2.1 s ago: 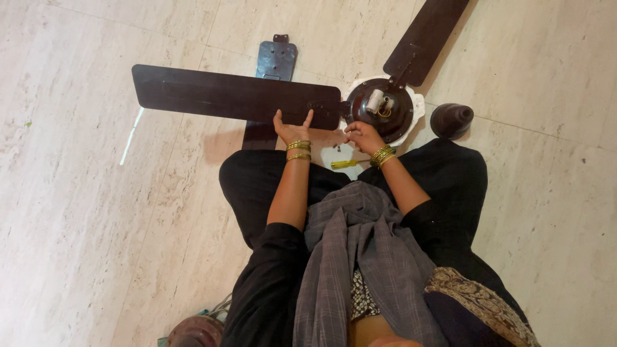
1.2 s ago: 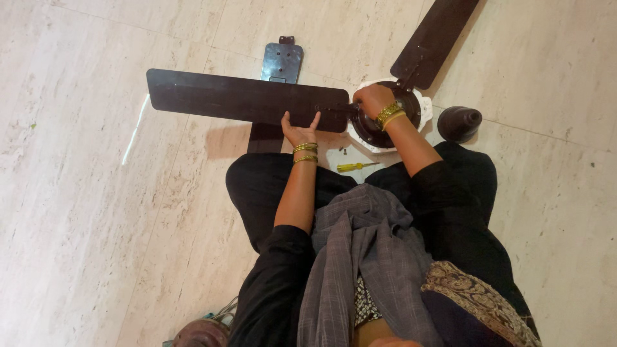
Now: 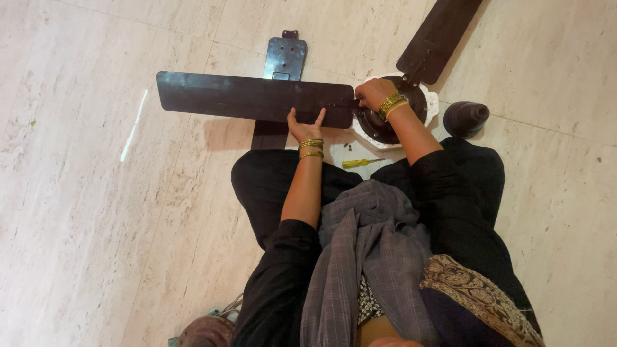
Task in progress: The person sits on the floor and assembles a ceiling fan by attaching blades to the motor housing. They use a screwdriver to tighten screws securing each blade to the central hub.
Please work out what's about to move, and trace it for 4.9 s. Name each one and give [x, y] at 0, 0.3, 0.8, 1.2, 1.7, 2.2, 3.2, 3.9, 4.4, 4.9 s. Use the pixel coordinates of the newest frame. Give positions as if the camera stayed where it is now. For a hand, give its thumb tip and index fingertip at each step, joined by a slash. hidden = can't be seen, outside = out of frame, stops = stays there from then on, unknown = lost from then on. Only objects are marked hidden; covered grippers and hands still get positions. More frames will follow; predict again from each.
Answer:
right hand: [359, 103]/[360, 98] [357, 101]/[364, 97] [355, 99]/[361, 96] [354, 101]/[360, 95] [354, 101]/[362, 97] [357, 96]/[357, 93] [357, 113]/[356, 109] [354, 117]/[356, 112] [357, 115]/[356, 111] [351, 115]/[357, 107]

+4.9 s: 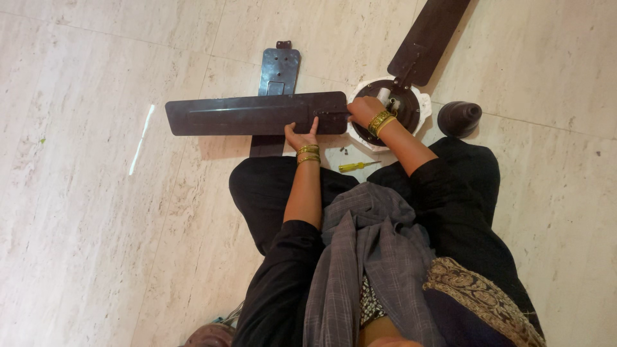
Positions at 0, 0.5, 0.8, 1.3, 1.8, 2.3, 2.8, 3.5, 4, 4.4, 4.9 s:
right hand: [349, 121]/[355, 113] [351, 122]/[353, 115] [350, 122]/[354, 115] [351, 121]/[354, 114] [351, 122]/[356, 115] [348, 121]/[355, 115] [350, 123]/[355, 116] [350, 120]/[356, 115] [352, 105]/[353, 106] stops

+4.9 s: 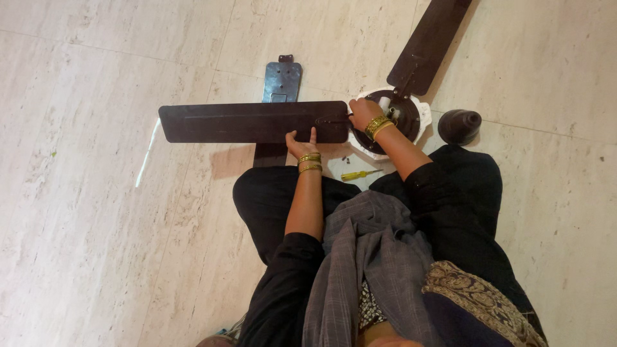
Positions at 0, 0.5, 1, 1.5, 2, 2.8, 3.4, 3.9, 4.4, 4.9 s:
right hand: [351, 116]/[355, 112] [352, 115]/[356, 113] [350, 122]/[353, 114] [354, 130]/[357, 124] [350, 129]/[355, 122] [351, 127]/[354, 121] [354, 129]/[355, 123] [354, 126]/[355, 122] [356, 123]/[357, 126] [364, 171]/[361, 163]

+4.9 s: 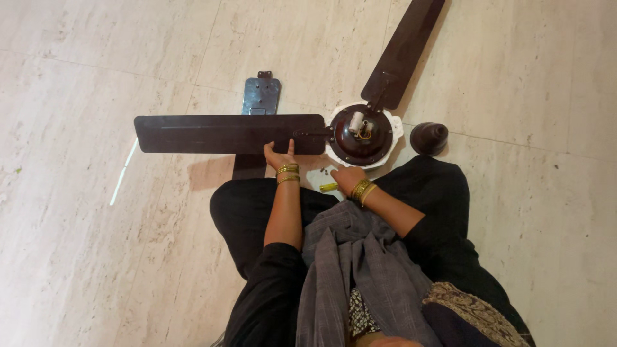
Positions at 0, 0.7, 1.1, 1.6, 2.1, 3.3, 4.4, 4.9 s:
yellow-handled screwdriver: [331, 187] [330, 185] [340, 141] [348, 137] [354, 134] [374, 122] [357, 139] [359, 151]
right hand: [340, 183]/[337, 175] [338, 181]/[338, 179] [339, 144]/[341, 137] [346, 141]/[348, 134] [350, 139]/[352, 129] [373, 127]/[386, 107] [367, 153]/[359, 140] [360, 166]/[359, 152]

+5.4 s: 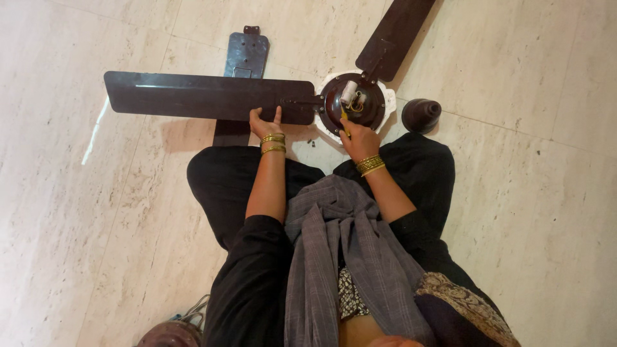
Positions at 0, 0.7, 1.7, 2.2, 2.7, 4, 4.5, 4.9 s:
yellow-handled screwdriver: [344, 118] [332, 116] [333, 114] [333, 113] [337, 111] [328, 102] stops
right hand: [340, 133]/[341, 121] [339, 123]/[340, 115] [344, 120]/[343, 107] [345, 119]/[343, 105] [351, 115]/[349, 103] [336, 100]/[329, 90] [329, 104]/[336, 92] [330, 105]/[326, 92]

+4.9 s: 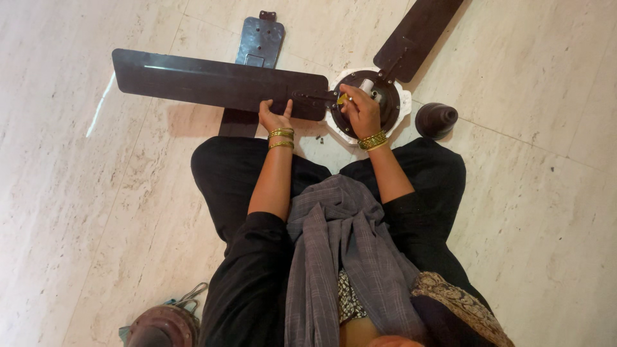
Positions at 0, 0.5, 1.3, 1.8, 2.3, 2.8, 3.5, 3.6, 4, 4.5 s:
right hand: [345, 101]/[343, 87] [342, 101]/[346, 87] [344, 100]/[352, 84] [344, 102]/[347, 92] [341, 107]/[342, 92] [342, 104]/[349, 95] [348, 102]/[345, 89] [348, 100]/[347, 88] [343, 102]/[355, 97] [343, 103]/[352, 93]

